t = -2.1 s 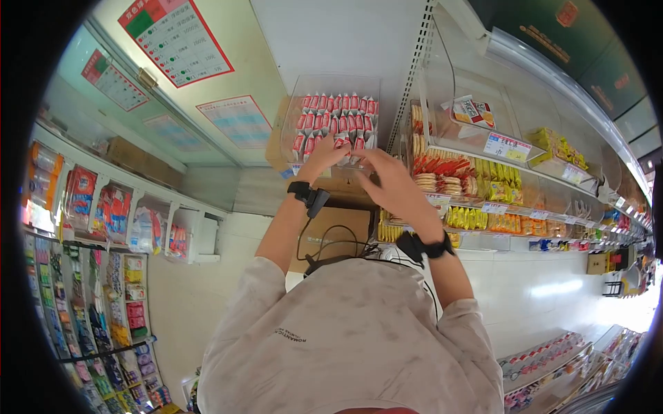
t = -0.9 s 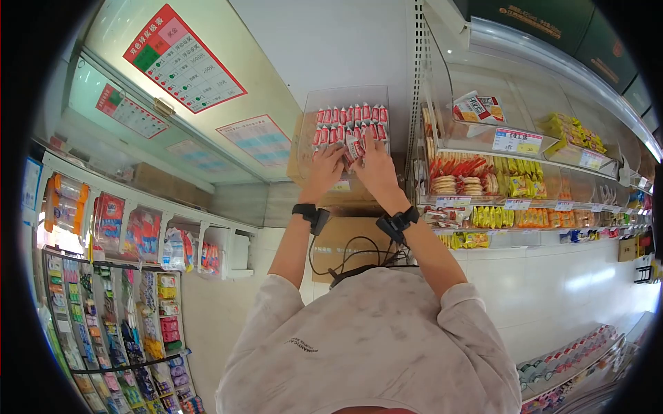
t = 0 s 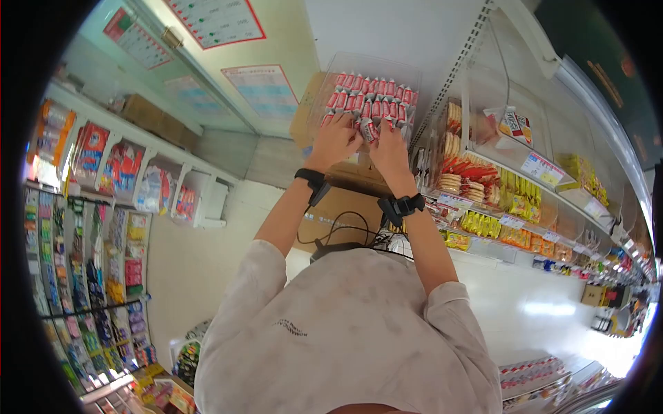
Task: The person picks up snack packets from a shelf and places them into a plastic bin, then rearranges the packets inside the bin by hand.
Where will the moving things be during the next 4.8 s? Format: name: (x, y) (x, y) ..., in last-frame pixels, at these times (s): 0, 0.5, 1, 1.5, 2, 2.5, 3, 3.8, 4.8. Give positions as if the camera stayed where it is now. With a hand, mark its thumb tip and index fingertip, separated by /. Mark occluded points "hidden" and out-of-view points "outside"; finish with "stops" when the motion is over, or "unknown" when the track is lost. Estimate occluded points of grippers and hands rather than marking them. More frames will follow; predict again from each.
left hand: (358, 136)/(354, 136) (356, 134)/(351, 135) (364, 136)/(358, 117) (364, 137)/(358, 115) (365, 136)/(357, 114) (362, 131)/(357, 114) (362, 131)/(358, 115) (353, 123)/(354, 114) (355, 138)/(359, 121)
right hand: (377, 143)/(384, 121) (364, 139)/(372, 125) (369, 131)/(378, 115) (365, 150)/(374, 137) (398, 148)/(399, 129) (402, 139)/(400, 129) (404, 126)/(398, 126) (367, 138)/(376, 124) (365, 144)/(370, 133)

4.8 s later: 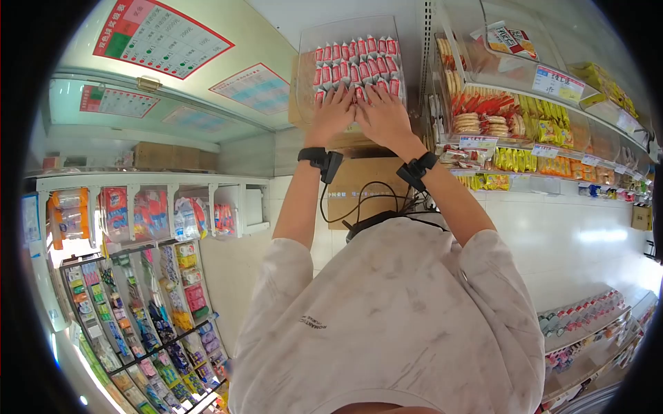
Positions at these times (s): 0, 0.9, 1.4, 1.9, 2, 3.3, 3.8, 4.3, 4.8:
left hand: (352, 106)/(351, 88) (342, 93)/(337, 76) (347, 94)/(346, 77) (347, 95)/(341, 71) (346, 99)/(342, 77) (317, 97)/(325, 88) (322, 105)/(329, 95) (341, 111)/(351, 96) (336, 89)/(339, 75)
right hand: (361, 110)/(364, 97) (365, 105)/(374, 89) (361, 94)/(370, 80) (369, 102)/(367, 85) (371, 103)/(367, 88) (356, 93)/(348, 90) (354, 101)/(335, 95) (381, 98)/(370, 90) (360, 65)/(357, 56)

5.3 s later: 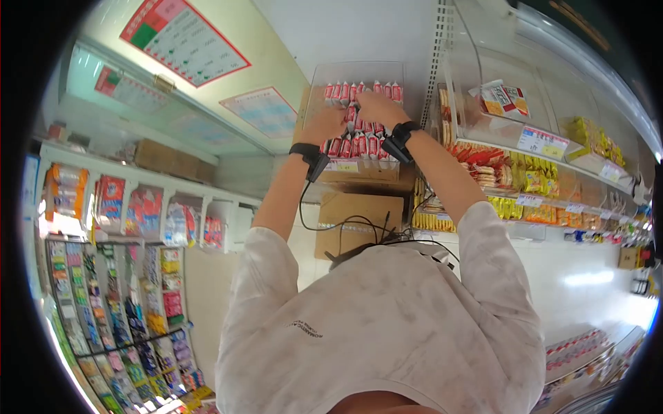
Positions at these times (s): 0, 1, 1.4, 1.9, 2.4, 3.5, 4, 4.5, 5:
left hand: (342, 119)/(346, 111) (328, 118)/(341, 106) (328, 112)/(344, 101) (345, 117)/(354, 105) (340, 117)/(351, 102) (343, 129)/(340, 120) stops
right hand: (363, 109)/(363, 106) (372, 113)/(371, 107) (356, 119)/(354, 117) (383, 118)/(381, 116) (385, 115)/(384, 110) (385, 108)/(385, 105) (383, 109)/(384, 104) (382, 107)/(386, 105) (367, 94)/(370, 89)

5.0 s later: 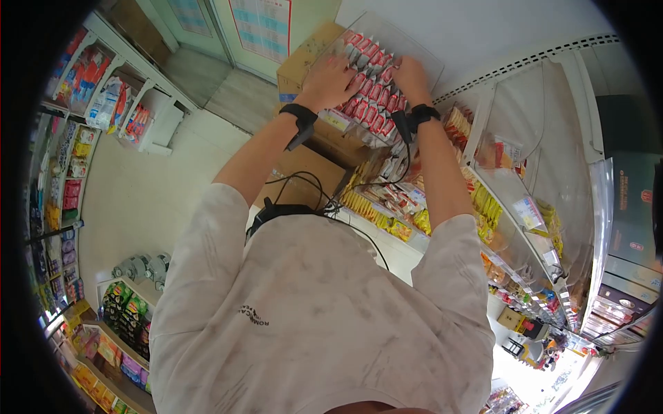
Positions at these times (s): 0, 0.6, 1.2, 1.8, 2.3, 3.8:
right hand: (394, 67)/(398, 65) (391, 64)/(390, 61) (366, 50)/(358, 49) (365, 49)/(358, 42) (397, 59)/(399, 58) (381, 74)/(392, 71)

